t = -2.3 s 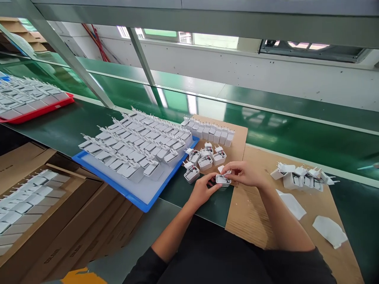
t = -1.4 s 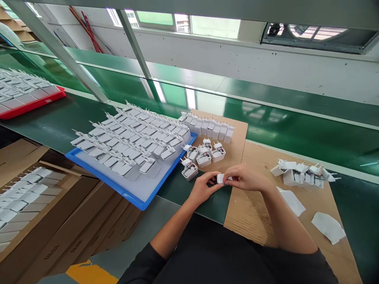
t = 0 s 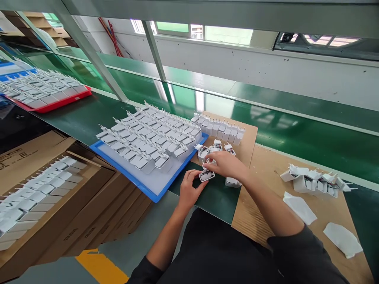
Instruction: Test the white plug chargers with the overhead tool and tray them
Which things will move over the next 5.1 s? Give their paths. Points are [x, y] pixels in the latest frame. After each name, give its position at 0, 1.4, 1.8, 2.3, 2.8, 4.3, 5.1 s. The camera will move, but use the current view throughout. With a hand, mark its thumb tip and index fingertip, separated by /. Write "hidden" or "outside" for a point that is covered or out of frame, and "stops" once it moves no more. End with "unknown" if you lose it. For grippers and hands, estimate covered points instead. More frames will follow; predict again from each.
left hand: [206, 178]/[201, 172] [208, 183]/[205, 172] [207, 183]/[207, 175] [209, 162]/[207, 156] [213, 164]/[209, 158] [227, 159]/[225, 152] [226, 160]/[226, 153]
right hand: [205, 165]/[206, 162] [212, 181]/[208, 182] [211, 182]/[205, 178] [212, 149]/[211, 147] [221, 160]/[218, 163] [234, 153]/[232, 153] [233, 155]/[231, 158]

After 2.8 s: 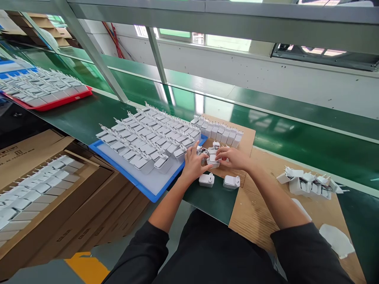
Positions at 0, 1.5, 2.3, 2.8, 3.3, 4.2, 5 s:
left hand: [211, 165]/[208, 159] [225, 161]/[224, 154] [225, 161]/[225, 155] [214, 148]/[211, 144] [212, 155]/[210, 150] [213, 153]/[212, 148] [201, 156]/[200, 152]
right hand: [219, 161]/[216, 164] [232, 155]/[230, 155] [231, 157]/[229, 160] [228, 140]/[225, 140] [213, 143]/[215, 142] [218, 151]/[216, 153] [212, 140]/[210, 140]

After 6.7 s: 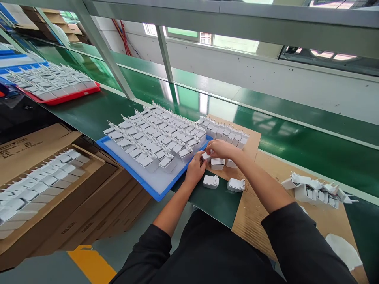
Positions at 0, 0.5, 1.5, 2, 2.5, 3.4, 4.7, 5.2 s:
white plug charger: [236, 185] [236, 185] [236, 185] [236, 185] [236, 185] [170, 176] hidden hidden
white plug charger: [211, 181] [211, 181] [211, 181] [211, 181] [211, 181] [149, 168] hidden hidden
white plug charger: [217, 163] [217, 163] [217, 163] [217, 163] [217, 163] [217, 163] [217, 165] [164, 177]
white plug charger: [205, 157] [174, 165] [165, 169] hidden hidden hidden hidden hidden
left hand: [206, 160]/[205, 153] [177, 171]/[175, 165] [174, 170]/[161, 162] [179, 164]/[167, 156] [205, 191]/[202, 174] [155, 172]/[146, 166] [212, 172]/[213, 162] [167, 179]/[163, 172]
right hand: [212, 155]/[209, 157] [217, 144]/[215, 144] [228, 150]/[224, 151] [235, 152]/[231, 153] [241, 188]/[237, 175] [177, 181]/[170, 175] [235, 167]/[235, 160] [234, 168]/[234, 162]

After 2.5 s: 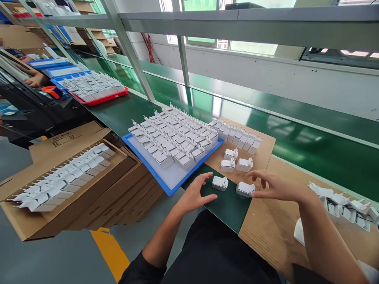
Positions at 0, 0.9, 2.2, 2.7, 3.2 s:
white plug charger: [245, 189] [182, 173] hidden hidden hidden
white plug charger: [220, 183] [164, 165] hidden hidden hidden
white plug charger: [227, 165] [227, 165] [228, 168] [177, 174] [176, 173]
white plug charger: [244, 164] [244, 164] [247, 166] [244, 167] [216, 187]
left hand: [214, 192]/[212, 175] [169, 168]/[161, 162] [223, 174]/[223, 164] [180, 176]/[176, 169] [213, 198]/[211, 183]
right hand: [252, 193]/[248, 180] [189, 179]/[182, 172] [247, 171]/[246, 164] [246, 172]/[245, 166] [219, 195]/[216, 186]

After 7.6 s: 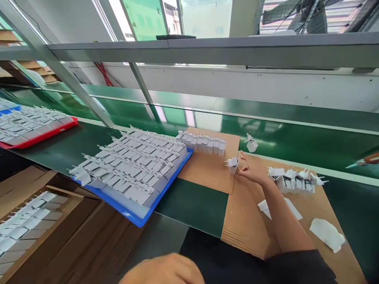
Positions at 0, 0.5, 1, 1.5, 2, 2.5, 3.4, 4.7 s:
white plug charger: [233, 165] [233, 166] [233, 166] [233, 166] [232, 166] [232, 166] [230, 176] [263, 182]
white plug charger: [252, 144] [252, 144] [252, 144] [243, 142] [250, 141] [250, 175] [255, 176] [255, 176]
orange suspended dispensing tool: [370, 160] [370, 160] [370, 160] [370, 160] [370, 160] [370, 160] outside outside
right hand: [239, 173]/[239, 152] [243, 167]/[245, 150] [265, 155]/[270, 139] [238, 142]/[243, 138] [245, 147]/[249, 145] [253, 172]/[258, 169] [336, 143]/[351, 140] [331, 192]/[352, 171]

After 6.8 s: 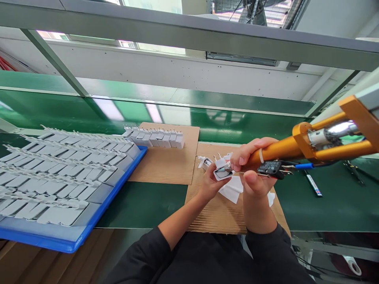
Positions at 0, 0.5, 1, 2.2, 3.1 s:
white plug charger: [223, 172] [223, 171] [224, 171] [224, 170] [172, 167]
left hand: [232, 177]/[226, 163] [233, 178]/[227, 163] [233, 178]/[226, 164] [233, 177]/[225, 164] [194, 178]/[182, 162]

